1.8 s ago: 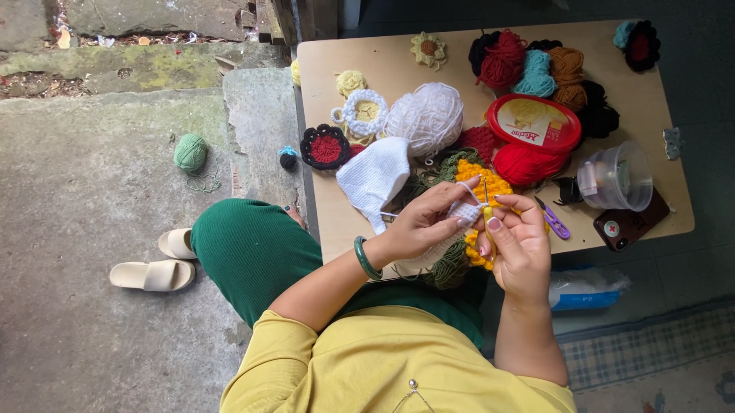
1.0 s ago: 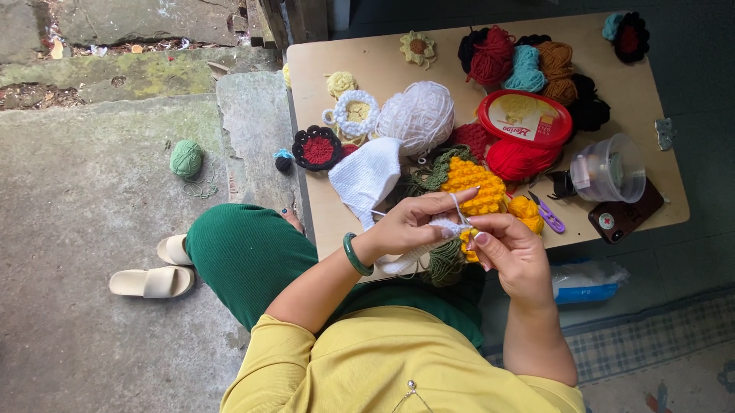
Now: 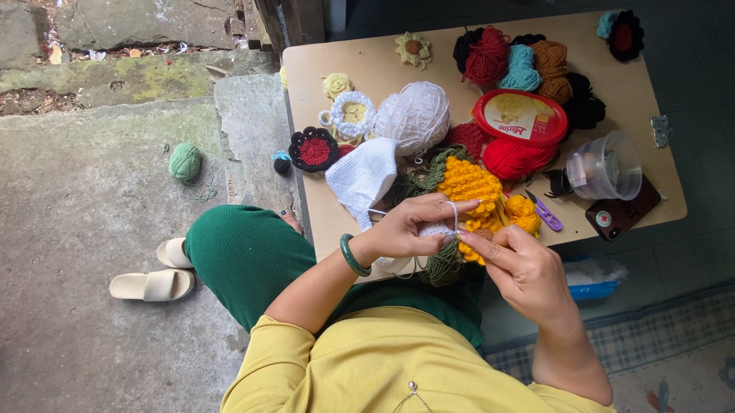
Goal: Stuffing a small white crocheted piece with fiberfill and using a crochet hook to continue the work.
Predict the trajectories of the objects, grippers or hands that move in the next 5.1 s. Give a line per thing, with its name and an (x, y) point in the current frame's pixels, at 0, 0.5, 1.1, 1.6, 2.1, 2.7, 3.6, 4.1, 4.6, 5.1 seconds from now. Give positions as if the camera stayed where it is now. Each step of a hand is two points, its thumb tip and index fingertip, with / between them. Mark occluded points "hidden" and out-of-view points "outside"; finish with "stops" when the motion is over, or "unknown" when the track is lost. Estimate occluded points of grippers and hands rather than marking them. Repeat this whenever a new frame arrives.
white crocheted piece with strap: (364, 184) (365, 180) (364, 180) (368, 187) (369, 188) (368, 186) (379, 195) stops
yellow-handled crochet hook: (475, 240) (481, 236) (477, 236) (481, 238) (486, 238) (482, 241) (492, 241) (491, 257) (494, 252) (496, 259)
left hand: (451, 239)/(474, 202) (457, 231)/(478, 207) (465, 228)/(476, 196) (467, 234)/(473, 186) (455, 228)/(482, 196) (463, 234)/(486, 205) (443, 233)/(484, 203) (440, 236)/(488, 215) (441, 234)/(490, 221) (445, 243)/(485, 228)
right hand: (486, 251)/(466, 233) (479, 246)/(469, 225) (477, 241)/(473, 209) (482, 237)/(476, 217) (496, 251)/(478, 231) (486, 242)/(473, 221) (495, 249)/(486, 239) (496, 259)/(484, 250) (500, 257)/(491, 248) (503, 260)/(491, 253)

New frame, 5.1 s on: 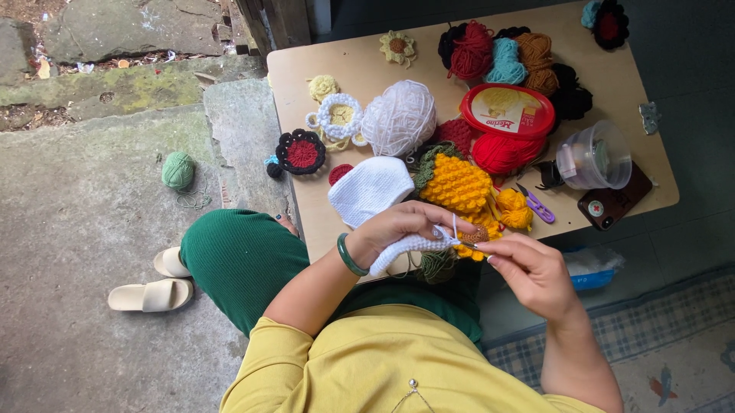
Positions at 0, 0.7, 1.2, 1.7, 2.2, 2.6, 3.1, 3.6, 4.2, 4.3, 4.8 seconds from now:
yellow-handled crochet hook: (485, 254) (471, 248) (476, 244) (478, 241) (472, 239) (475, 239) (483, 251) (478, 241) (484, 239) (484, 243) (476, 256)
left hand: (433, 240)/(473, 223) (447, 247)/(471, 215) (449, 246)/(467, 225) (452, 238)/(476, 213) (466, 236)/(481, 208) (453, 238)/(467, 207) (454, 240)/(465, 232) (467, 246)/(474, 224) (445, 239)/(470, 218) (442, 241)/(471, 224) (454, 259)/(471, 242)
right hand: (492, 254)/(480, 248) (475, 251)/(459, 226) (484, 253)/(465, 237) (484, 253)/(466, 235) (474, 246)/(467, 225) (476, 243)/(466, 226) (487, 255)/(471, 231) (484, 247)/(473, 226) (487, 247)/(478, 236) (488, 251)/(479, 243) (474, 257)/(463, 237)

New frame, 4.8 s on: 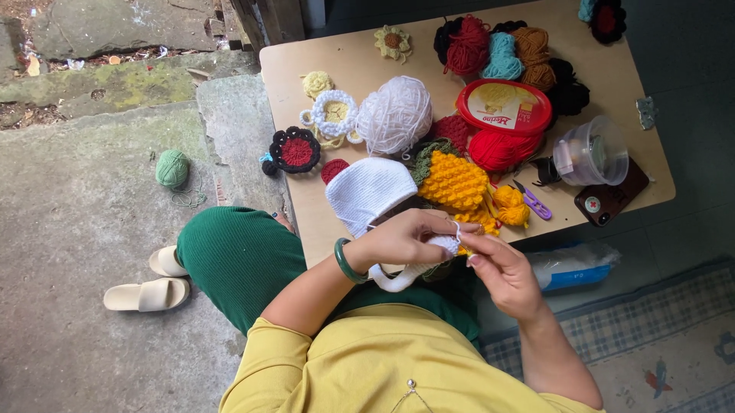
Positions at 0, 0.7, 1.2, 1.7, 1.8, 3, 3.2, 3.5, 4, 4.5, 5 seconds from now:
yellow-handled crochet hook: (473, 255) (488, 236) (484, 239) (498, 246) (498, 248) (491, 249) (490, 250) (486, 252) (481, 251) (482, 250) (494, 250)
left hand: (451, 258)/(468, 240) (465, 256)/(477, 195) (459, 248)/(475, 197) (453, 251)/(477, 208) (449, 252)/(479, 213) (445, 261)/(482, 220) (443, 261)/(481, 221) (445, 266)/(468, 257) (443, 267)/(468, 253) (454, 253)/(480, 206) (456, 251)/(475, 203)
right hand: (472, 256)/(460, 235) (491, 239)/(484, 223) (492, 247)/(474, 233) (504, 254)/(470, 242) (509, 255)/(468, 244) (500, 253)/(461, 251) (499, 254)/(459, 252) (494, 254)/(456, 259) (490, 250)/(456, 261) (479, 256)/(463, 246) (496, 257)/(473, 246)

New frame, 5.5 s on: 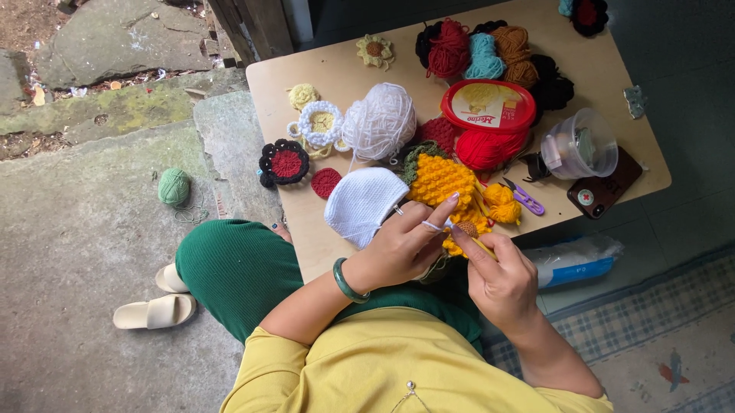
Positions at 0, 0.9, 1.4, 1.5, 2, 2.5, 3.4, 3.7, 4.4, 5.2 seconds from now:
left hand: (444, 235)/(454, 200) (441, 230)/(451, 187) (449, 226)/(455, 185) (448, 225)/(458, 186) (452, 228)/(462, 189) (456, 233)/(460, 191) (453, 237)/(472, 206) (455, 233)/(485, 222) (453, 227)/(460, 179) (460, 234)/(477, 201)
right hand: (475, 248)/(455, 233) (473, 245)/(451, 234) (464, 241)/(453, 222) (467, 240)/(455, 223) (469, 242)/(461, 221) (473, 248)/(462, 226) (483, 254)/(464, 236) (465, 252)/(454, 241) (467, 247)/(477, 209) (473, 245)/(471, 223)

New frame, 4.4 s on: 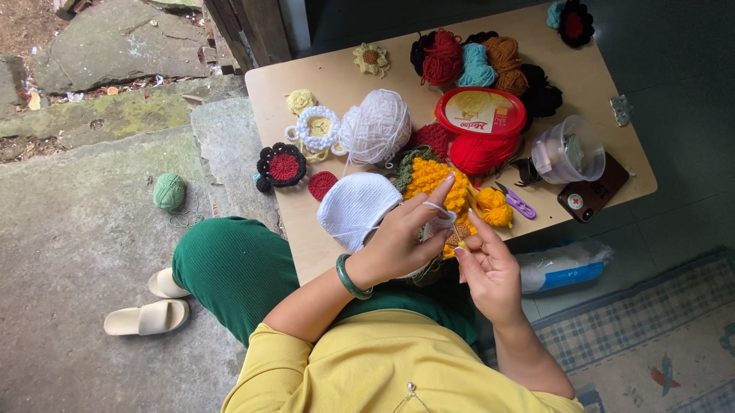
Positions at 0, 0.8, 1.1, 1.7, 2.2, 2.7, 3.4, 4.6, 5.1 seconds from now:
yellow-handled crochet hook: (462, 243) (467, 245) (462, 243) (466, 245) (471, 263) (474, 257) (474, 269) (477, 250) (470, 253)
left hand: (448, 230)/(455, 183) (455, 237)/(471, 204) (458, 243)/(463, 224) (449, 237)/(463, 210) (443, 242)/(474, 204) (436, 247)/(470, 212) (434, 253)/(481, 228) (451, 254)/(476, 219) (453, 248)/(476, 206)
right hand: (462, 250)/(471, 213) (467, 248)/(465, 227) (464, 250)/(459, 230) (472, 253)/(458, 231) (476, 267)/(458, 241) (474, 261)/(464, 243) (484, 274)/(462, 263) (480, 254)/(469, 232) (470, 256)/(461, 234)

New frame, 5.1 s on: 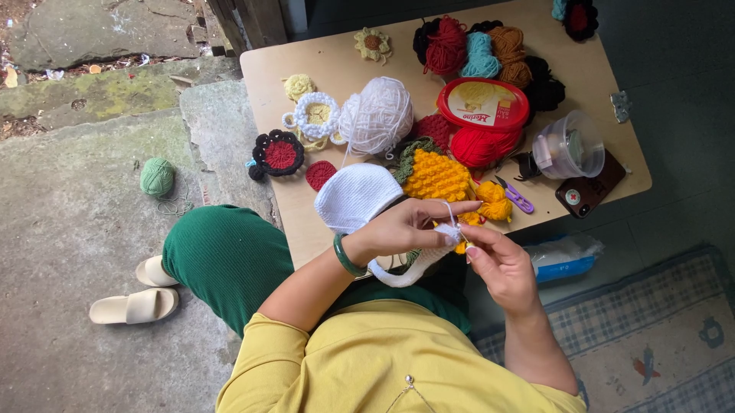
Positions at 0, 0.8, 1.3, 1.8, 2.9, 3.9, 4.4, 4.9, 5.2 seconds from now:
yellow-handled crochet hook: (470, 245) (461, 239) (465, 243) (469, 247) (474, 248) (484, 248) (478, 235) stops
left hand: (454, 241)/(479, 199) (458, 231)/(466, 222) (455, 233)/(455, 234) (446, 239)/(470, 215) (446, 248)/(476, 228) (457, 248)/(475, 218) (453, 239)/(466, 192) (450, 233)/(462, 186) (445, 233)/(462, 192)
right hand: (470, 249)/(462, 226) (464, 243)/(462, 222) (463, 244)/(462, 230) (465, 254)/(459, 243) (481, 257)/(470, 248) (487, 251)/(480, 233) (480, 240)/(477, 218) (477, 238)/(471, 223) (481, 245)/(464, 234)

